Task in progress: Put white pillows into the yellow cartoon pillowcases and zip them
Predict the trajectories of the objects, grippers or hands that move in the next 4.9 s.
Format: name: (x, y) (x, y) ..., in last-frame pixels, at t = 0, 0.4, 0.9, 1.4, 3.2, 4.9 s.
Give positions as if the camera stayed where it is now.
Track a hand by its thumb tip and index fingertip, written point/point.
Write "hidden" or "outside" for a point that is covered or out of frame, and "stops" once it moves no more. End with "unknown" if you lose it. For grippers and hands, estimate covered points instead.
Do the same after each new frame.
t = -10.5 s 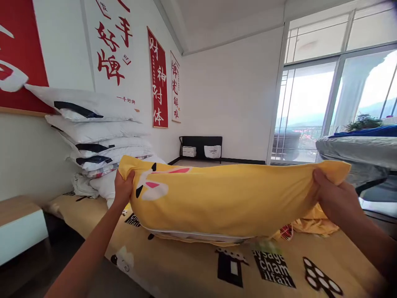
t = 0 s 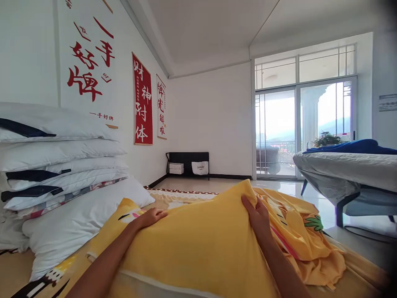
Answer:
pillow in yellow cartoon pillowcase: (189, 248) (187, 244) (184, 244) (178, 249) (172, 260) (151, 271)
left hand: (170, 212)/(164, 216) (157, 204)/(149, 213) (145, 201)/(143, 209) unknown
right hand: (242, 195)/(241, 196) (241, 198)/(239, 200) (237, 200)/(237, 207) (224, 221)/(220, 215) (221, 228)/(224, 235) (222, 269)/(227, 285)

